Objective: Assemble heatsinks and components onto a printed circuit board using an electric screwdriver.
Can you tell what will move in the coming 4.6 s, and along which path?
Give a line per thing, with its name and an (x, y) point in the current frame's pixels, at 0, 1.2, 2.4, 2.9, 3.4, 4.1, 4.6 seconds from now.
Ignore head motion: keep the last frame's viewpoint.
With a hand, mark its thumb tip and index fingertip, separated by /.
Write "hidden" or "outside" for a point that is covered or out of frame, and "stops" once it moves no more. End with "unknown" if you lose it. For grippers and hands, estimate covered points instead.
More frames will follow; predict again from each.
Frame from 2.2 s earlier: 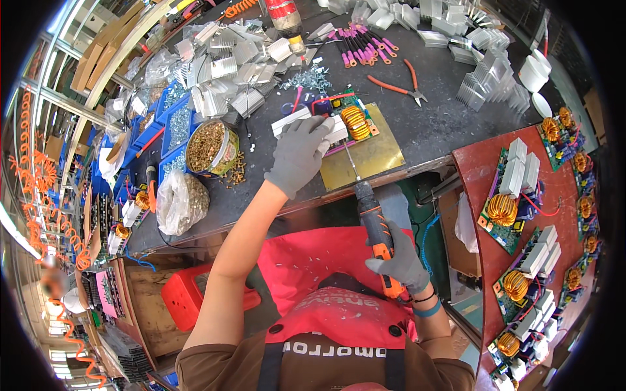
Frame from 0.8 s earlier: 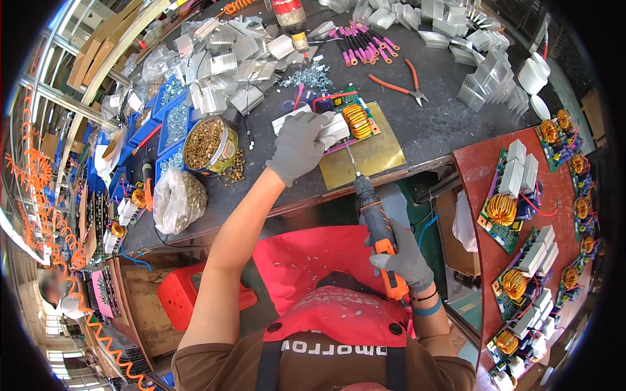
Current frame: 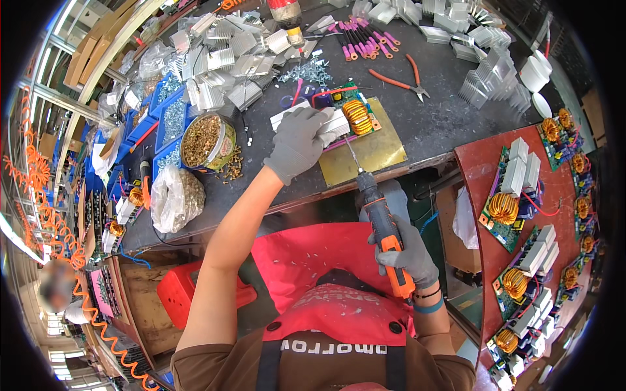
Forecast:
orange and black electric screwdriver: (383, 229) (387, 228) (387, 226) (385, 225) (370, 239) (365, 234) (366, 233)
left hand: (333, 137)/(330, 112) (331, 135)/(331, 114) (332, 137)/(330, 112) (331, 138)/(330, 111) (321, 152)/(327, 116) stops
right hand: (379, 259)/(376, 223) (384, 259)/(379, 220) (387, 256)/(379, 218) (389, 253)/(375, 223) (368, 273)/(368, 225) (365, 266)/(362, 219) (366, 265)/(360, 221)

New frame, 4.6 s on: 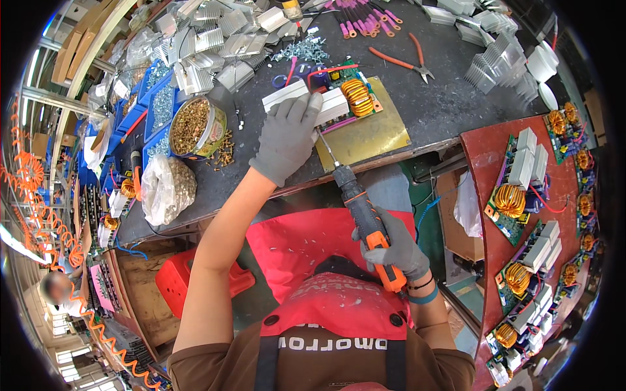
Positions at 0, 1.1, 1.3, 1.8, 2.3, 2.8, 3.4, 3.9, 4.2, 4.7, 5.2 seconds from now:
orange and black electric screwdriver: (367, 222) (356, 226) (359, 224) (358, 221) (358, 225) (376, 224) (373, 221) (370, 221) (374, 217) (379, 219) (398, 240)
left hand: (315, 132)/(321, 96) (315, 132)/(319, 98) (314, 131)/(318, 98) (314, 131)/(318, 99) (316, 130)/(318, 98) (328, 129)/(320, 94) (325, 126)/(319, 95) (326, 126)/(320, 95) (326, 124)/(320, 93) (326, 124)/(320, 93) (311, 135)/(296, 99)
right hand: (367, 256)/(360, 208) (356, 259)/(355, 210) (354, 262)/(351, 211) (358, 257)/(347, 216) (363, 259)/(348, 221) (376, 257)/(366, 212) (369, 253)/(367, 204) (366, 254)/(362, 208) (373, 248)/(361, 206) (390, 237)/(361, 212) (399, 263)/(389, 229)

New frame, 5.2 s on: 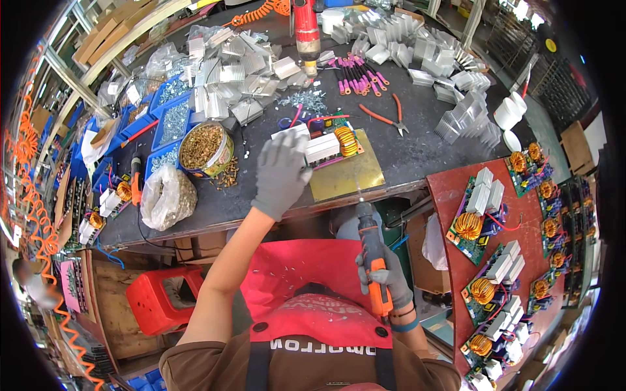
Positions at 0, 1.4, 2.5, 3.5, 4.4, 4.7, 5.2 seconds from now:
orange and black electric screwdriver: (373, 254) (389, 146) stops
circuit board with fitted heatsinks: (321, 145) (299, 150) (516, 297) (529, 241) stops
green circuit board with copper coil: (541, 291) (541, 291) (541, 291) (538, 290) (508, 259) (458, 218) (303, 163)
left hand: (306, 170)/(300, 139) (284, 175)/(267, 153) (280, 189)/(276, 161) (275, 189)/(274, 168) (300, 193)/(294, 170) (288, 187)/(283, 170) (266, 175)/(254, 163)
right hand: (374, 274)/(365, 250) (318, 184)/(325, 152) (492, 329)/(511, 311) (543, 284)/(546, 283) (546, 214)/(557, 200) (461, 268)/(475, 237) (341, 184)/(329, 178)

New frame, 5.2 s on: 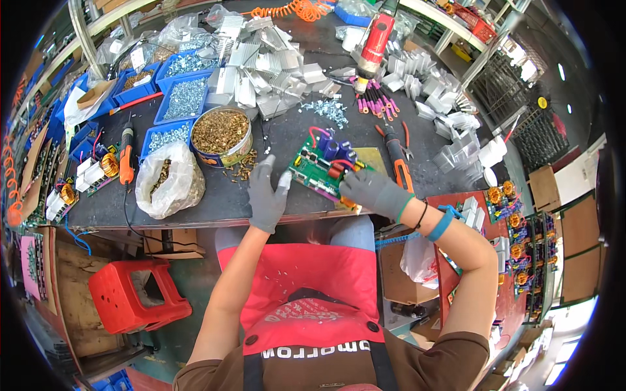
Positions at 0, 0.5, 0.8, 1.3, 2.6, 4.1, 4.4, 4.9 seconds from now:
orange and black electric screwdriver: (398, 161) (397, 165) (406, 166) (398, 236) (379, 263) (351, 268) (353, 272) (358, 297)
green circuit board with copper coil: (331, 170) (337, 167) (334, 164) (343, 163) stops
left hand: (287, 175)/(275, 160) (309, 184)/(297, 160) (366, 194)/(365, 164) (283, 164)/(278, 153) (303, 109)/(296, 106) (241, 157)/(237, 154) (248, 145)/(244, 142) (310, 201)/(315, 192)
right hand: (359, 195)/(350, 188) (388, 177)/(402, 164) (403, 166)/(397, 166) (394, 263)/(390, 237) (372, 290)/(372, 269) (351, 297)/(351, 276) (354, 303)/(351, 280) (358, 328)/(358, 301)

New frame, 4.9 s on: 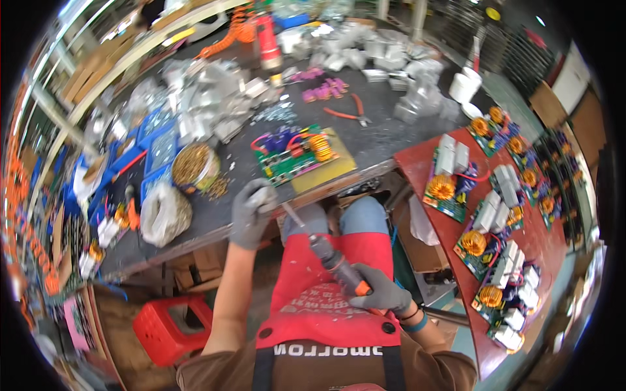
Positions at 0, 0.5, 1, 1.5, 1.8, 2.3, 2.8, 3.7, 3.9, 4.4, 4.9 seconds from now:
orange and black electric screwdriver: (342, 272) (354, 257) (356, 247) (356, 236) (386, 217) (386, 223) (383, 210) (358, 229) (356, 226) (333, 131) (312, 124)
finned aluminium heatsink: (376, 75) (376, 75) (376, 75) (376, 75) (376, 75) (372, 79) (333, 80) (271, 146) (270, 148) stops
small brass screw: hidden (298, 188) (303, 180) (364, 152) (390, 141) (392, 158) (384, 139) (345, 146) (342, 142) (299, 59) hidden
left hand: (262, 193)/(267, 185) (290, 185)/(294, 180) (296, 180)/(300, 176) (329, 158)/(334, 154) (363, 89)/(355, 80) (369, 87)/(368, 77) (319, 87)/(323, 75) (268, 159)/(268, 137) (266, 162)/(265, 140) (268, 165)/(265, 143) (268, 167)/(265, 143)
right hand: (350, 303)/(345, 276) (359, 287)/(354, 264) (371, 271)/(354, 256) (359, 264)/(361, 240) (371, 240)/(379, 222) (368, 243)/(389, 228) (368, 239)/(375, 223) (349, 254)/(355, 235) (348, 249)/(352, 230) (331, 145)/(328, 132) (305, 125)/(306, 123)

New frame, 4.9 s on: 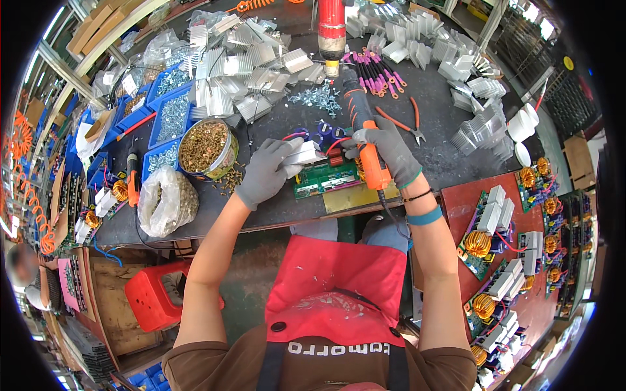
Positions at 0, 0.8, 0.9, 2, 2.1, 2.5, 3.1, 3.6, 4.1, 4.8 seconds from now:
orange and black electric screwdriver: (364, 132) (349, 117) (348, 119) (347, 120) (347, 120) (347, 119) (347, 121) (346, 125) (345, 130) (357, 133)
finned aluminium heatsink: (304, 153) (311, 149) (312, 152) stops
left hand: (298, 170)/(299, 140) (305, 165)/(309, 135) (306, 168)/(310, 138) (304, 166)/(312, 138) (303, 163)/(309, 134) (302, 168)/(310, 138) stops
right hand: (357, 134)/(356, 127) (339, 117)/(338, 116) (338, 117)/(338, 115) (336, 118)/(337, 116) (336, 117)/(338, 116) (337, 117)/(336, 117) (334, 118)/(335, 118) (332, 119)/(336, 121) (331, 118)/(334, 121) (348, 112)/(345, 114)

